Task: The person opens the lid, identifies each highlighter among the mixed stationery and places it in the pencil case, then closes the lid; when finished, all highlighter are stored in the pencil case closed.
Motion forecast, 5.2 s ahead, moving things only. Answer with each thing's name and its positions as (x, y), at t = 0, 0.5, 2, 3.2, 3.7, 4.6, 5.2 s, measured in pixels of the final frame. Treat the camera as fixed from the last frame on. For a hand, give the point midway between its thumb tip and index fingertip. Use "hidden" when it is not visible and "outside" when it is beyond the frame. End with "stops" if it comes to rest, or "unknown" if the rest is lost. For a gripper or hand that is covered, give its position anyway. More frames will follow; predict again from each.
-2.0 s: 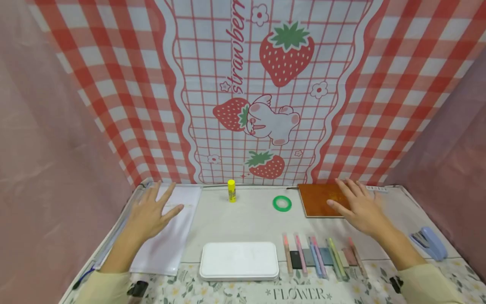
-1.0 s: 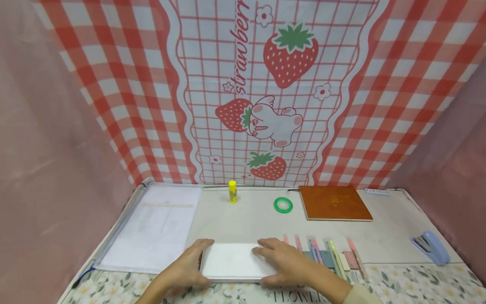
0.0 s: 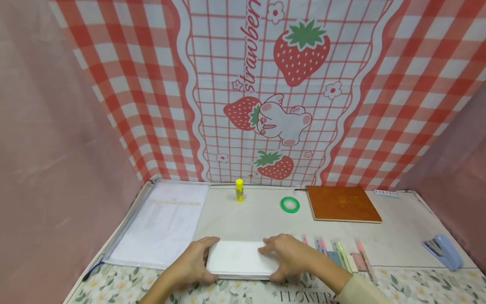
orange highlighter: (301, 252) (301, 252) (301, 252) (281, 227) (232, 243) (231, 250) (234, 249)
left hand: (219, 258) (220, 249) (213, 243) stops
right hand: (262, 263) (264, 253) (292, 231) (273, 223) (228, 240) (230, 244) (303, 229)

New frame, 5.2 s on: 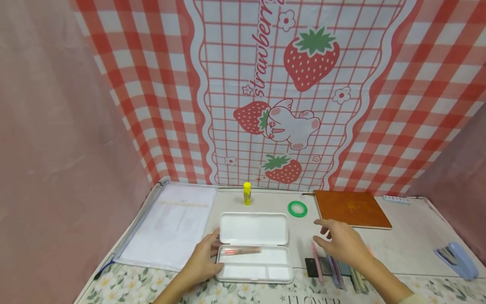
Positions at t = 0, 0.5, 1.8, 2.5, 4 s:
pink highlighter: (317, 261) (318, 264) (256, 243) (235, 255) (244, 257)
right hand: (311, 232) (312, 249) (250, 244) (232, 256) (324, 249)

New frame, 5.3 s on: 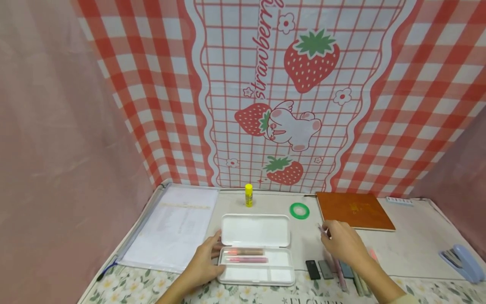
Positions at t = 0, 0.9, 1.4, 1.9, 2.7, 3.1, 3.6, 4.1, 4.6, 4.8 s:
blue highlighter: (327, 235) (241, 255) (239, 259) (246, 262) stops
purple highlighter with pink tip: (339, 272) (339, 272) (339, 272) (339, 272) (339, 272) (334, 268) (330, 238) (290, 235) (243, 248) (237, 252)
right hand: (319, 233) (236, 255) (234, 261) (249, 248) (335, 251) (328, 253) (324, 239) (284, 234) (239, 248) (233, 250)

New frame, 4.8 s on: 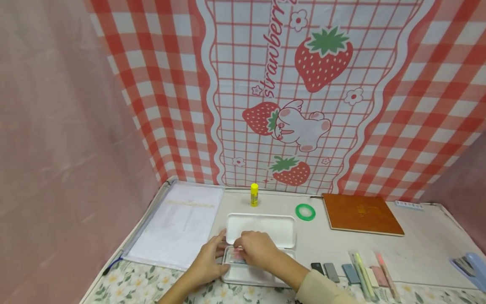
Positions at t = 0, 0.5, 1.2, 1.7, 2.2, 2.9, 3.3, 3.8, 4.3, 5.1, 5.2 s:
green highlighter: (361, 277) (361, 277) (361, 277) (361, 277) (361, 277) (364, 282) (359, 250) (310, 240) (255, 250) (243, 259) (243, 259)
right hand: (238, 250) (236, 252) (290, 237) (345, 252) (349, 257) (351, 260) (352, 253) (303, 241) (250, 250) (237, 257) (237, 257)

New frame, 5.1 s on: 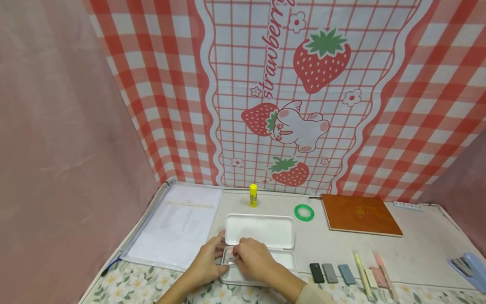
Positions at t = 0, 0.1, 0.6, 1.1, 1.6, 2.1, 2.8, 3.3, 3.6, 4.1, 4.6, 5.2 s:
yellow highlighter: (363, 275) (363, 275) (363, 275) (363, 275) (363, 280) (357, 254) (271, 237) (241, 241) (240, 247) (249, 250) stops
coral highlighter: (385, 274) (385, 274) (385, 274) (385, 274) (385, 274) (385, 274) (385, 274) (385, 274) (385, 274) (385, 274) (382, 268) (379, 261)
right hand: (236, 257) (236, 258) (271, 244) (345, 251) (351, 261) (345, 252) (267, 237) (238, 242) (236, 247) (245, 245) (329, 243) (370, 261)

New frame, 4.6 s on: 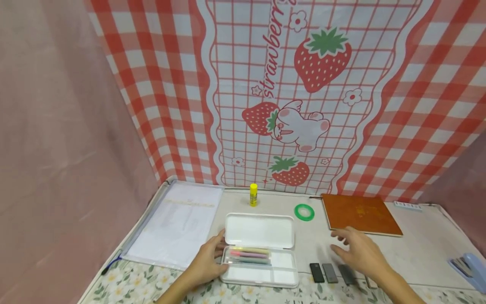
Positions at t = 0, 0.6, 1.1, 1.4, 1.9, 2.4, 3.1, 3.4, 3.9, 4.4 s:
coral highlighter: (382, 268) (380, 261) (380, 261) (376, 245) (305, 238) (267, 248) (261, 255) (265, 256) (265, 256) hidden
right hand: (329, 243) (371, 260) (377, 262) (369, 246) (299, 237) (262, 247) (259, 254) (267, 242) (287, 217) (290, 248)

